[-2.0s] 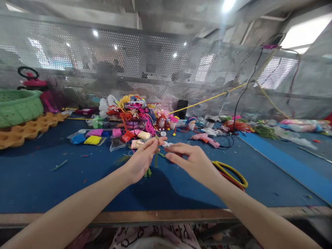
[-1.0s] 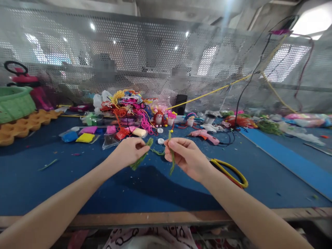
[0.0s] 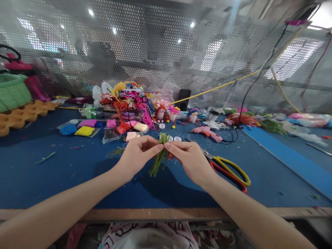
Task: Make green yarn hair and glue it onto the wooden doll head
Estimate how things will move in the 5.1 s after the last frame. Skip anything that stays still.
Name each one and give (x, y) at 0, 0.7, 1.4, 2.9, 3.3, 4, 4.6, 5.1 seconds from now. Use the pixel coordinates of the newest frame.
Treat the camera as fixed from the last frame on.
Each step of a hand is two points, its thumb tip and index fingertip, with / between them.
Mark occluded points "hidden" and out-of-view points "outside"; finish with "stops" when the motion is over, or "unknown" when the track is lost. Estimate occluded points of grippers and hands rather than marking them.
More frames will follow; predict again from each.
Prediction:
green yarn bundle: (160, 154) (166, 149) (169, 140) (129, 153) (129, 146) (138, 159) (150, 163) (151, 161)
left hand: (164, 146)/(160, 147) (169, 152)/(170, 154) (153, 133)/(157, 157) (142, 130)/(141, 131) (140, 145)/(141, 144) (164, 145)/(160, 150) (158, 142)/(160, 142) (159, 140)/(161, 138)
right hand: (164, 144)/(161, 148) (168, 140)/(165, 144) (174, 135)/(172, 137) (167, 143)/(166, 144) (166, 140)/(163, 134) (164, 144)/(159, 147) (172, 142)/(170, 146) (169, 138)/(166, 142)

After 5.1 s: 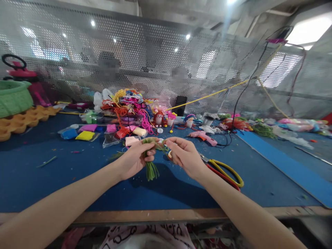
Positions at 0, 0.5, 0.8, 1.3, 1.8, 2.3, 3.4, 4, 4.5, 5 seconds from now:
green yarn bundle: (150, 163) (146, 159) (144, 161) (150, 160) (150, 159) (147, 155) (150, 168) (148, 165) (145, 162) (151, 159)
left hand: (158, 143)/(159, 141) (164, 153)/(160, 144) (159, 149)/(156, 142) (157, 157)/(158, 142) (157, 142)/(160, 140) (150, 136)/(154, 140) (161, 155)/(160, 156) (158, 146)/(158, 149) (152, 143)/(144, 149) (154, 138)/(151, 149)
right hand: (167, 141)/(164, 145) (163, 144)/(161, 149) (161, 147)/(163, 152) (161, 149)/(157, 153) (164, 146)/(156, 151) (159, 172)/(157, 187) (160, 151)/(160, 152) (162, 148)/(160, 141) (159, 154)/(155, 140) (148, 169)/(147, 175)

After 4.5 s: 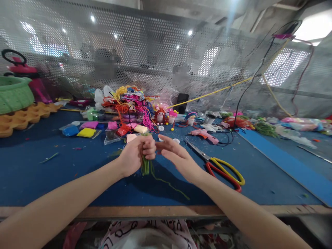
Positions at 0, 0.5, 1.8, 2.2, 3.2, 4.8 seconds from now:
green yarn bundle: (147, 159) (153, 156) (147, 162) (155, 143) (153, 141) (139, 153)
red and yellow scissors: (218, 169) (218, 169) (218, 169) (212, 165) (190, 172) (212, 170)
left hand: (154, 140)/(146, 146) (156, 135)/(153, 146) (160, 139)/(157, 153) (157, 139)/(160, 149) (154, 140)/(158, 145) (144, 136)/(145, 137)
right hand: (161, 151)/(157, 138) (150, 166)/(149, 172) unknown

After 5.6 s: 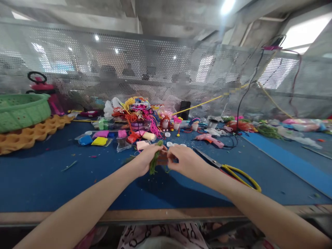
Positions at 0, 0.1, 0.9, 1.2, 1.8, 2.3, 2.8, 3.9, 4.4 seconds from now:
green yarn bundle: (154, 161) (155, 162) (161, 164) (160, 166) (157, 166) (150, 161) (152, 156) (150, 152) (149, 151)
green yarn strand: (174, 152) (174, 152) (174, 152) (174, 152) (174, 152) (166, 151) (166, 143) (172, 145) (167, 147)
left hand: (163, 147)/(166, 149) (165, 147)/(168, 151) (169, 143)/(172, 150) (169, 143)/(173, 154) (168, 150)/(168, 151) (156, 144)/(157, 144) (168, 143)/(159, 148) (163, 137)/(155, 143) (161, 135)/(151, 143)
right hand: (171, 160)/(169, 160) (172, 157)/(169, 157) (169, 159)/(165, 164) (170, 150)/(166, 156) (175, 139)/(171, 138) (172, 152)/(171, 153) (168, 145)/(167, 147) (182, 153)/(180, 154) (170, 160)/(171, 167)

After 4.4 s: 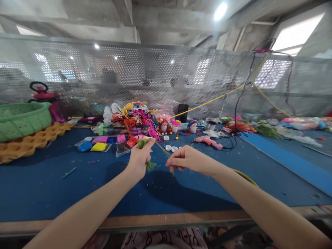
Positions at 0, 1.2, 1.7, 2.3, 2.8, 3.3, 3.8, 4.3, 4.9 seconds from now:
green yarn bundle: (146, 155) (153, 165) (155, 164) (162, 158) (166, 153) (166, 162) stops
wooden doll head: (180, 161) (180, 161) (177, 160) (168, 173) stops
left hand: (157, 138)/(148, 147) (157, 147)/(155, 149) (158, 152)/(160, 153) (166, 156)/(166, 160) (166, 153)/(170, 154) (163, 161)/(163, 163) (166, 167)/(162, 169) (167, 166)/(163, 170) (169, 167)/(163, 167)
right hand: (166, 164)/(168, 171) (280, 228)/(267, 206) (176, 163)/(178, 163) (168, 160)/(162, 151) (172, 152)/(167, 152) (172, 161)/(171, 162) (172, 168)/(173, 168) (171, 165)/(172, 170) (173, 166)/(171, 165)

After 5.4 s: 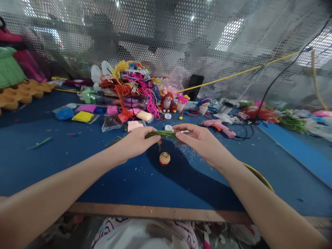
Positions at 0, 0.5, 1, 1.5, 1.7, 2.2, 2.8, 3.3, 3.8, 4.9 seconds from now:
green yarn bundle: (163, 134) (170, 131) (177, 143) (175, 151) (172, 153) (171, 151) (171, 152) (169, 151) (168, 151) (169, 153)
left hand: (162, 138)/(161, 141) (169, 137)/(166, 127) (179, 146)/(176, 135) (178, 140)/(172, 140) (174, 138)/(168, 141) (178, 143)/(172, 143) (174, 142)/(172, 139) (177, 145)/(173, 143) (175, 140)/(171, 142) (176, 143)/(171, 145)
right hand: (175, 134)/(172, 130) (175, 136)/(168, 136) (177, 136)/(180, 151) (172, 145)/(180, 161) (176, 151)/(186, 168) (171, 146)/(166, 137) (172, 147)/(171, 145) (170, 151)/(173, 151) (173, 140)/(171, 144) (177, 137)/(172, 138)

